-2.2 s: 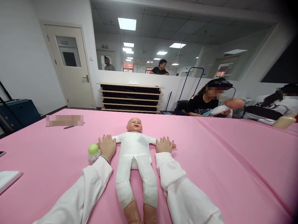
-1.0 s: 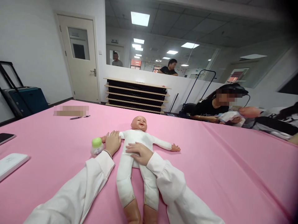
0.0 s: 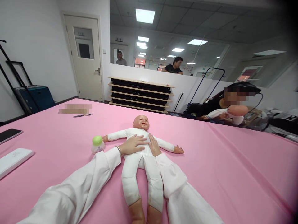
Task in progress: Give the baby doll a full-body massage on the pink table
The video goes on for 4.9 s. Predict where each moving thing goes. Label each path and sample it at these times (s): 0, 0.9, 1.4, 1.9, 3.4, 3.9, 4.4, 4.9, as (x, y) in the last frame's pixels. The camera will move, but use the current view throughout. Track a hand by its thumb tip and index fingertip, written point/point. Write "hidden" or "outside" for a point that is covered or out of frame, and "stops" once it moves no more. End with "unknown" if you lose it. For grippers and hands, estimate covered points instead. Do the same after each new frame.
left hand: (145, 148)/(150, 143) (135, 135)/(135, 131) (128, 136)/(130, 131) (138, 144)/(130, 136) (135, 138)/(137, 132) (135, 138)/(136, 132) (135, 138)/(136, 133) (127, 190)/(135, 173)
right hand: (146, 142)/(146, 136) (135, 139)/(147, 131) (146, 137)/(150, 134) (143, 145)/(151, 144) (142, 201)/(134, 193) (138, 158)/(134, 152) (142, 196)/(134, 190) (141, 196)/(134, 188)

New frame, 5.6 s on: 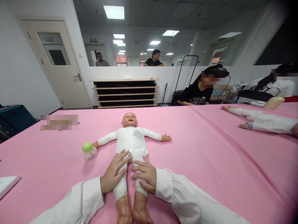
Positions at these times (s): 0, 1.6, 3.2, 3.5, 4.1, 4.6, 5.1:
left hand: (127, 168)/(132, 157) (113, 123)/(105, 122) (111, 148)/(115, 141) (114, 136)/(113, 129) (120, 123)/(118, 121) (116, 127)/(105, 119) (108, 153)/(114, 149)
right hand: (139, 183)/(132, 179) (146, 119)/(151, 112) (148, 136)/(145, 134) (144, 133)/(146, 125) (141, 120)/(141, 118) (146, 126)/(153, 118) (146, 137)/(144, 139)

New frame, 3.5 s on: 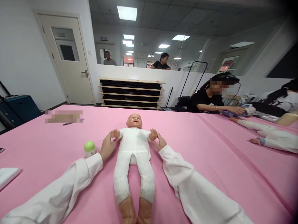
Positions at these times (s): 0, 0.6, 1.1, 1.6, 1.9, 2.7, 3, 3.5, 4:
left hand: (117, 137)/(117, 129) (124, 124)/(122, 121) (120, 128)/(110, 118) (110, 154)/(116, 151) (118, 133)/(117, 129) (123, 124)/(121, 122) (121, 130)/(117, 121) (110, 156)/(118, 152) (122, 122)/(120, 117)
right hand: (149, 137)/(151, 129) (145, 123)/(146, 121) (151, 130)/(159, 123) (150, 141)/(148, 143) (150, 134)/(153, 126) (142, 123)/(143, 121) (148, 130)/(151, 122) (155, 157)/(150, 153) (148, 122)/(150, 117)

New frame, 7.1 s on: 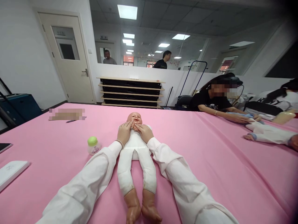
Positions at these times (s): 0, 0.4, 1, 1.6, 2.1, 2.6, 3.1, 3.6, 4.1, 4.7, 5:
left hand: (130, 128)/(133, 121) (119, 121)/(115, 114) (107, 125)/(102, 124) (128, 127)/(131, 122) (116, 120)/(111, 116) (105, 125)/(103, 125) (126, 124)/(126, 119) (128, 127)/(130, 122) (106, 128)/(103, 127) (127, 126)/(126, 118) (130, 130)/(134, 122)
right hand: (137, 130)/(134, 125) (157, 121)/(159, 117) (168, 123)/(167, 121) (136, 130)/(134, 126) (157, 122)/(159, 117) (169, 128)/(170, 125) (140, 127)/(136, 124) (139, 129)/(135, 126) (171, 129)/(169, 127) (140, 129)/(137, 124) (140, 131)/(134, 128)

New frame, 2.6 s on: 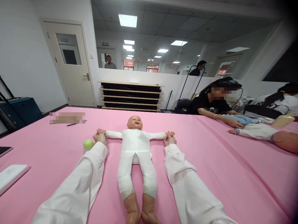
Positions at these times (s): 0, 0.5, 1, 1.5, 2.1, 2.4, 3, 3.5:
left hand: (105, 128)/(103, 129) (126, 127)/(126, 122) (128, 131)/(130, 125) (106, 132)/(103, 130) (127, 129)/(126, 122) (130, 133)/(134, 125) (115, 132)/(106, 128) (121, 131)/(114, 124)
right hand: (169, 132)/(169, 128) (140, 131)/(136, 128) (139, 132)/(135, 129) (170, 132)/(169, 130) (140, 132)/(137, 127) (140, 134)/(134, 131) unknown

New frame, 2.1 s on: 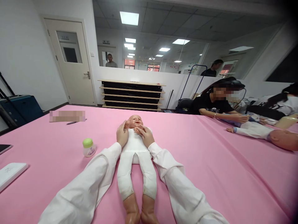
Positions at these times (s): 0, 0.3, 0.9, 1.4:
left hand: (127, 129)/(127, 121) (130, 133)/(134, 125) (115, 132)/(105, 127) (121, 131)/(114, 123)

